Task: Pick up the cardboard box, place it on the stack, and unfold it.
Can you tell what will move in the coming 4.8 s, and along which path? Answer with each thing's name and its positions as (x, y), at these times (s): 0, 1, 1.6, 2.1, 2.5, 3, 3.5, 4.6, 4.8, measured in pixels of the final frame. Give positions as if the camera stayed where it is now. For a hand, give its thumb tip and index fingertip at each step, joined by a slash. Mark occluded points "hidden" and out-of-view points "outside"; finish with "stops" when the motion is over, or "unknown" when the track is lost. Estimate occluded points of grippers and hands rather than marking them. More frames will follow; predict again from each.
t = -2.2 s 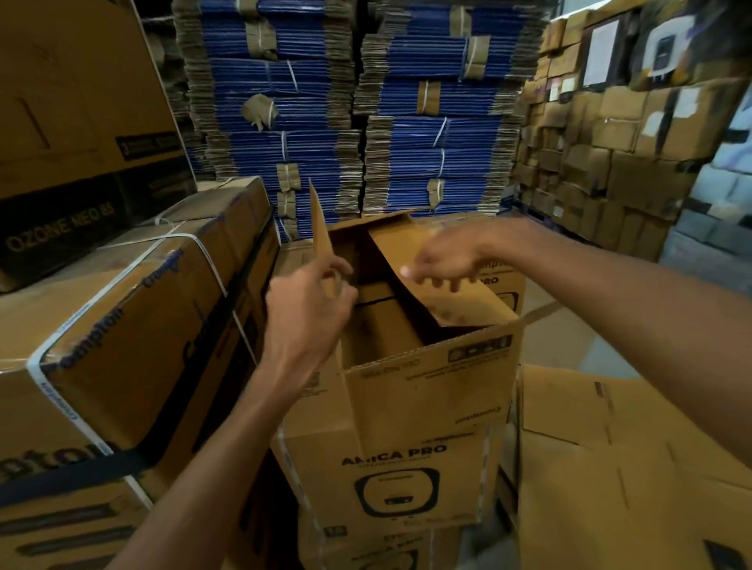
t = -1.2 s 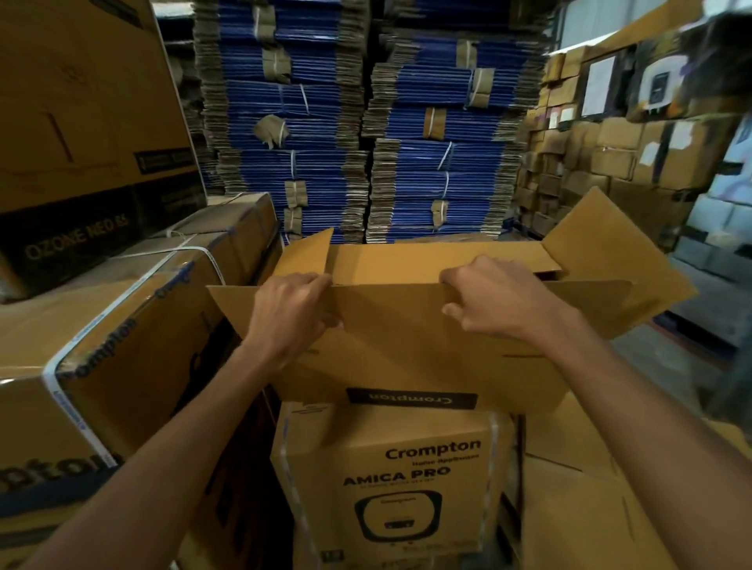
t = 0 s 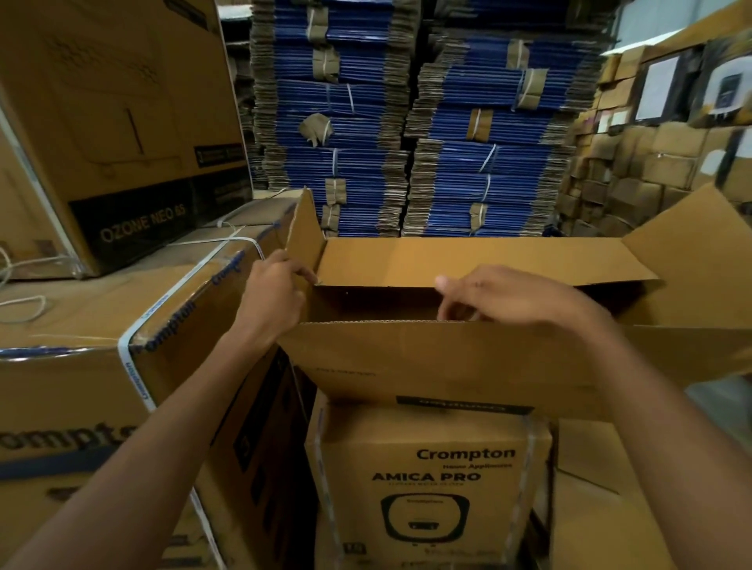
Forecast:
brown Crompton ceiling fan box: (470, 323) (446, 295) (460, 291) (466, 300) (458, 294) (454, 268) (451, 321) (476, 276) (472, 279)
left hand: (289, 292)/(316, 280) (300, 306)/(321, 252) (317, 259)/(325, 229) (313, 255)/(319, 261) (360, 359)/(335, 337) (356, 344)/(322, 327) (332, 294)/(299, 282) (347, 249)/(319, 267) (349, 264)/(330, 280)
right hand: (427, 280)/(438, 322) (466, 203)/(468, 199) (484, 230)/(478, 233) (551, 326)/(544, 320) (578, 349)/(612, 347) (575, 333)/(598, 324) (601, 281)/(614, 277) (451, 348)/(456, 304) (446, 338)/(442, 307)

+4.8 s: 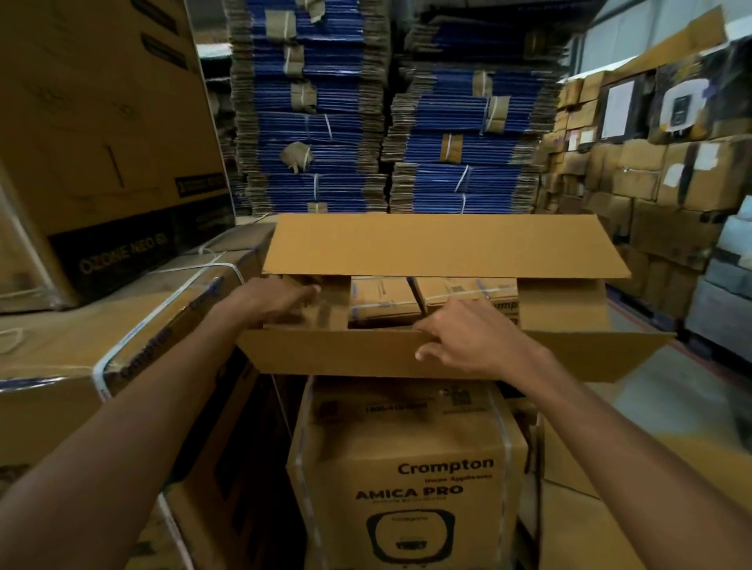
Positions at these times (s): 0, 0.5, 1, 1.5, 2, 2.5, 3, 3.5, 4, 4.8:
brown Crompton ceiling fan box: (435, 294) (433, 257) (433, 262) (424, 259) (414, 259) (419, 257) (413, 261) (445, 246) (419, 303) (411, 285)
left hand: (320, 285)/(303, 300) (356, 221)/(305, 187) (354, 275)/(306, 206) (276, 231)/(270, 197) (277, 289)/(264, 229) (280, 275)/(265, 222) (280, 285)/(263, 230) (326, 273)/(337, 222) (438, 231)/(440, 263) (378, 269)/(384, 277)
right hand: (410, 351)/(408, 322) (425, 356)/(415, 340) (415, 341)/(401, 325) (419, 330)/(410, 317) (474, 314)/(494, 309) (590, 255)/(613, 257) (432, 331)/(449, 308) (466, 259)/(465, 279) (422, 214)/(464, 213) (414, 311)/(396, 340)

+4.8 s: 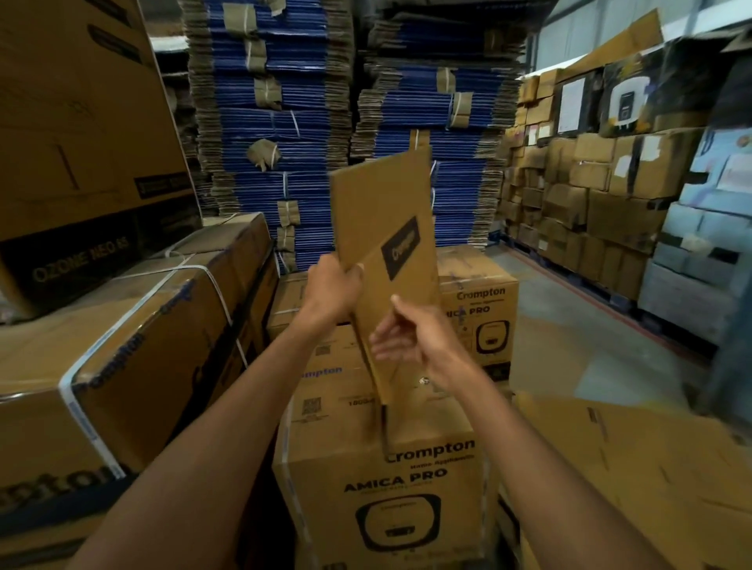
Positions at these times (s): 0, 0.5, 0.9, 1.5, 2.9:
brown Crompton ceiling fan box: (390, 276) (408, 341) (412, 360) (520, 382) outside
left hand: (357, 262)/(363, 270) (350, 377)/(343, 372) (355, 418)/(350, 417) (456, 434)/(439, 415) outside
right hand: (394, 301)/(378, 330) (459, 359)/(457, 364) (477, 400)/(466, 409) (617, 443)/(616, 436) outside

